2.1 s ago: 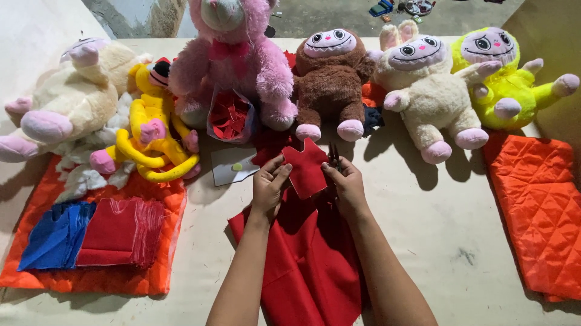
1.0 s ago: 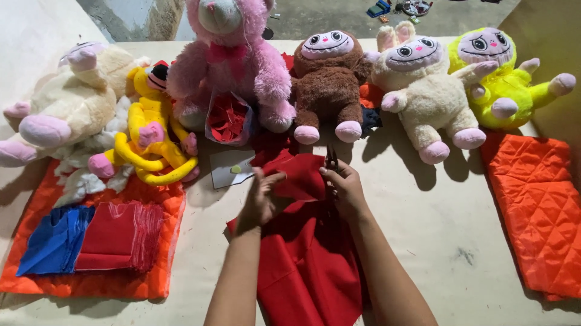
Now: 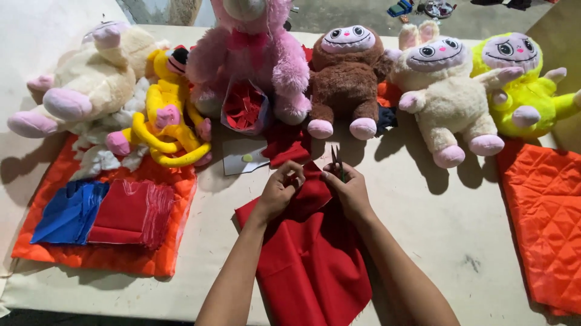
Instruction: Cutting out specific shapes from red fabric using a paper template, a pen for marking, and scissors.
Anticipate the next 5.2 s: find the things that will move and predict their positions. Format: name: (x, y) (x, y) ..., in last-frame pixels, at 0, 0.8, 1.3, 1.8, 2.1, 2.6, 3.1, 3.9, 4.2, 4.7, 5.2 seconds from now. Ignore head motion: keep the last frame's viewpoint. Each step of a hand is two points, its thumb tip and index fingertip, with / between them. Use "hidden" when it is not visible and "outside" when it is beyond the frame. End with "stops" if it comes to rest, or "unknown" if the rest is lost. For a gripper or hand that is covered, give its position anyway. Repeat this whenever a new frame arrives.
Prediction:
small black thread snips: (337, 161) (329, 172) stops
left hand: (300, 180)/(303, 178) (313, 178)/(308, 160) (317, 184)/(314, 163) (318, 184)/(316, 165) (318, 185)/(316, 166) (318, 184)/(316, 165) (318, 185)/(317, 167) (321, 189)/(322, 171) (321, 189)/(322, 171) (322, 192)/(324, 173) (323, 196)/(326, 177)
right hand: (322, 173)/(324, 169) (334, 170)/(328, 184) (332, 171)/(330, 188) (332, 172)/(328, 187) (330, 169)/(328, 189) (332, 171)/(333, 190) (330, 173)/(332, 192) (331, 173)/(328, 188) (336, 170)/(331, 185) (331, 172)/(327, 188) (331, 171)/(328, 187)

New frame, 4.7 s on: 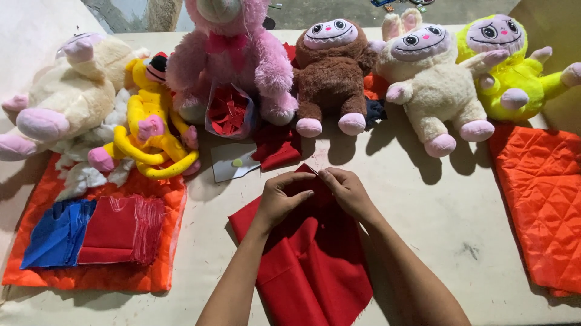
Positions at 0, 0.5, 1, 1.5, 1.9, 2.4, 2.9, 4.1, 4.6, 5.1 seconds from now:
small shirt-shaped red fabric cutout: (306, 188) (307, 190) (308, 191) (296, 180) (299, 183) (298, 183) (296, 180) stops
left hand: (314, 192)/(315, 173) (315, 196)/(317, 177) (318, 197)/(320, 179) (302, 179)/(301, 167) (314, 185)/(307, 162) (303, 181)/(300, 156) (304, 180)/(290, 146) (303, 181)/(286, 145) stops
right hand: (323, 171)/(320, 187) (323, 170)/(321, 186) (327, 167)/(324, 184) (326, 169)/(324, 182) (314, 182)/(313, 178) (328, 170)/(320, 183) (326, 172)/(325, 188) (329, 170)/(329, 189) (330, 167)/(329, 186) (325, 173)/(324, 191)

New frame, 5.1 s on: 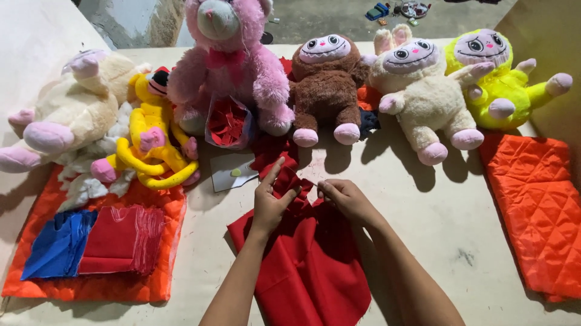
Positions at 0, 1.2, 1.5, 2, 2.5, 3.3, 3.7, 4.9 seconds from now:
right hand: (321, 181)/(321, 199) (324, 178)/(321, 196) (319, 182)/(318, 200) (318, 183)/(318, 201) (320, 180)/(314, 183) (321, 179)/(316, 196) (317, 181)/(316, 199) (321, 177)/(317, 193)

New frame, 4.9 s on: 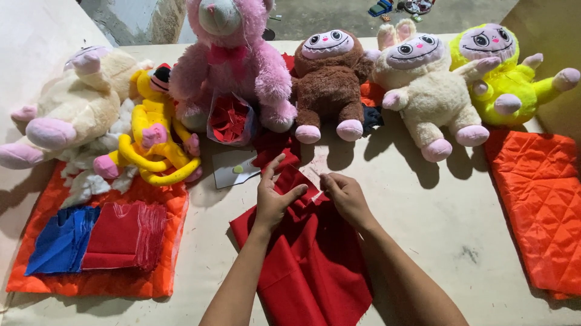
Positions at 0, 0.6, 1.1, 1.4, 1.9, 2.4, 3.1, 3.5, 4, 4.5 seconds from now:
small shirt-shaped red fabric cutout: (297, 187) (305, 178) (305, 175) (308, 203) (306, 198) (310, 213) (313, 209) stops
small black thread snips: (322, 178) (344, 165) (339, 166) (324, 175) (326, 177) (322, 186) stops
left hand: (302, 185)/(279, 151) (286, 174)/(273, 155) (298, 183)/(276, 148) (296, 175)/(310, 171) (294, 180)/(294, 182) (312, 200)/(307, 191) (304, 199)/(315, 194) (303, 197)/(315, 193) stops
right hand: (323, 174)/(319, 190) (330, 172)/(332, 172) (327, 176)/(330, 173) (319, 191)/(323, 191) (308, 191)/(319, 192) (305, 202)/(317, 204) (332, 180)/(333, 196) (329, 182)/(332, 196) stops

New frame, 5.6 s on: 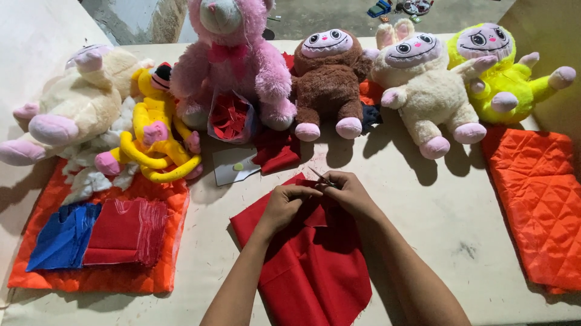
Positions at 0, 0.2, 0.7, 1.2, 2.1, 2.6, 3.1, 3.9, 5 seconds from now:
left hand: (302, 201)/(321, 194) (303, 197)/(317, 187) (312, 193)/(316, 184) (309, 195)/(315, 184) (305, 196)/(315, 185) (308, 194)/(315, 183) (306, 195)/(316, 183) (308, 191)/(316, 181) (308, 189)/(314, 180)
right hand: (319, 187)/(316, 187) (319, 185)/(318, 189) (323, 174)/(317, 178) (328, 172)/(323, 188) (327, 174)/(321, 175) (324, 176)/(319, 176) (326, 181)/(321, 181) stops

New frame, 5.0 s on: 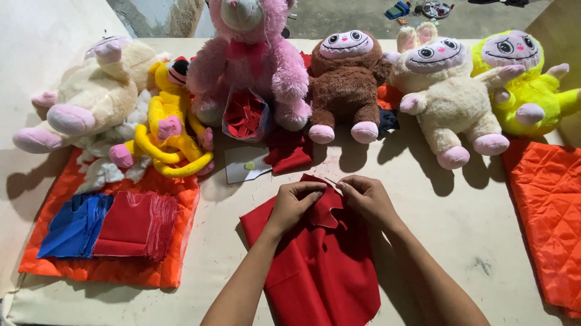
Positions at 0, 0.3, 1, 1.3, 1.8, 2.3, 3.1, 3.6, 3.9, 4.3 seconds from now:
small shirt-shaped red fabric cutout: (323, 206) (325, 208) (326, 211) (326, 214) (326, 214) (327, 215) (326, 212) (325, 212) (318, 217) (324, 211)
small black thread snips: (335, 184) (334, 187) (335, 181) (334, 189) (334, 188) (333, 189) (335, 188) (338, 187) (337, 197) (340, 183)
left hand: (319, 193)/(326, 184) (322, 196)/(328, 187) (324, 199)/(331, 190) (326, 203)/(332, 192) (326, 201)/(332, 191) (325, 203)/(332, 194) (325, 200)/(332, 190) (324, 197)/(330, 183) (324, 192)/(321, 173) (319, 188)/(317, 185)
right hand: (340, 185)/(335, 187) (337, 186)/(331, 186) (342, 182)/(336, 185) (336, 187)/(331, 187) (336, 186)/(331, 186) (337, 188)/(329, 189) (341, 187)/(334, 190) (333, 198)/(331, 190) (333, 213)/(327, 204) (337, 197)/(336, 197)

